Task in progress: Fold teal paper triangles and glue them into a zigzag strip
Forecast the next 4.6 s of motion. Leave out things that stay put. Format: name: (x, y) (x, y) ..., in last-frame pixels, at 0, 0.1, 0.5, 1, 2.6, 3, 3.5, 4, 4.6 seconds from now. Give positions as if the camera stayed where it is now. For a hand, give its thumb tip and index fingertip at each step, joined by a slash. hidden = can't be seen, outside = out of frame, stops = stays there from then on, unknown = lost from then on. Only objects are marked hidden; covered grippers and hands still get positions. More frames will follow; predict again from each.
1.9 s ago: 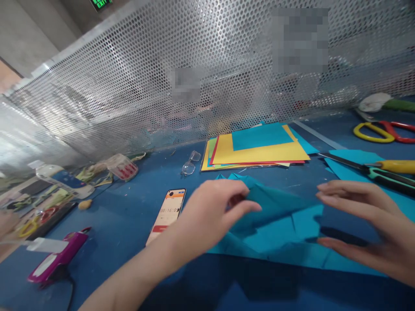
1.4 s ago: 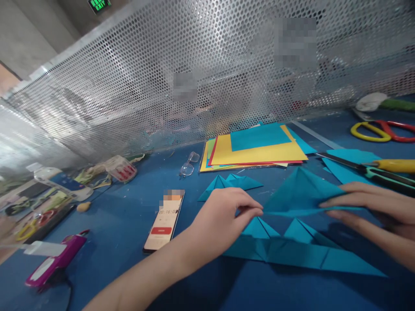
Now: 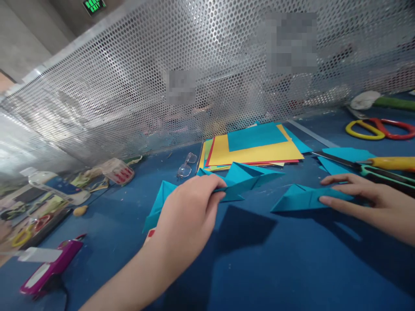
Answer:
teal paper zigzag strip: (211, 186) (210, 188) (253, 230) (254, 226) (237, 222) (231, 222) (232, 223) (234, 227) (235, 228)
folded teal paper triangle: (299, 209) (299, 210) (316, 249) (310, 250) (300, 237) stops
left hand: (214, 190)/(225, 193) (216, 196)/(224, 201) (236, 232)/(243, 239) (267, 248)/(262, 224) (264, 241)/(278, 230) (259, 239)/(275, 224) (275, 253)/(280, 235) (273, 260)/(278, 238) (282, 275)/(283, 235)

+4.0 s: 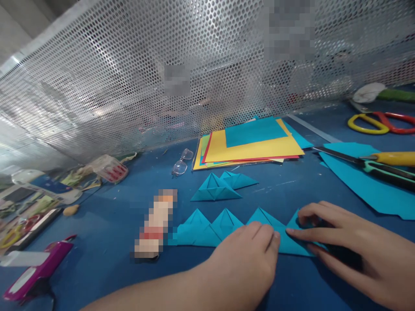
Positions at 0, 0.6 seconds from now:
left hand: (271, 263)/(276, 238) (280, 278)/(282, 235)
right hand: (295, 246)/(283, 230) (302, 242)/(303, 239)

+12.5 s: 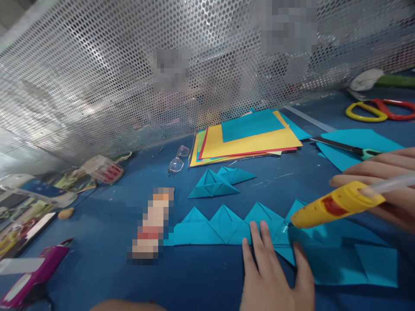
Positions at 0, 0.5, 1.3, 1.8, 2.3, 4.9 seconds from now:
yellow hot glue gun: (337, 205) (350, 213) (329, 212) (337, 218) (337, 214) (389, 147)
right hand: (347, 194)/(324, 186) (343, 203)/(327, 188) (341, 200)/(323, 193) (348, 201)/(322, 194) (353, 193)/(323, 194) unknown

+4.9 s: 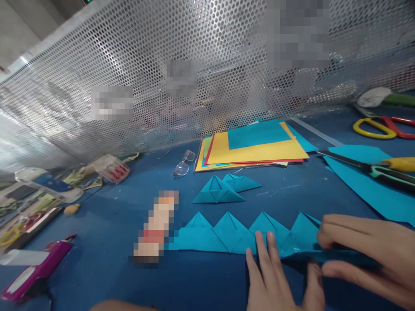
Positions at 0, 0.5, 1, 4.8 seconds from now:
teal paper zigzag strip: (236, 237) (236, 237) (236, 237) (206, 266)
folded teal paper triangle: hidden hidden (302, 239) (264, 267)

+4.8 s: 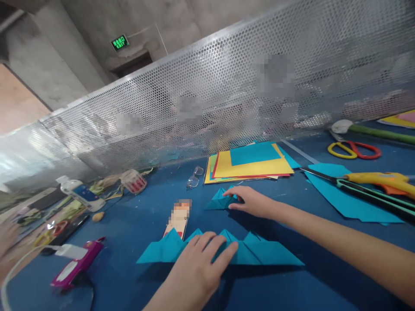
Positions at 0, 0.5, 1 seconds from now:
left hand: (210, 257)/(237, 245) (240, 266)/(244, 242) (245, 265)/(249, 270)

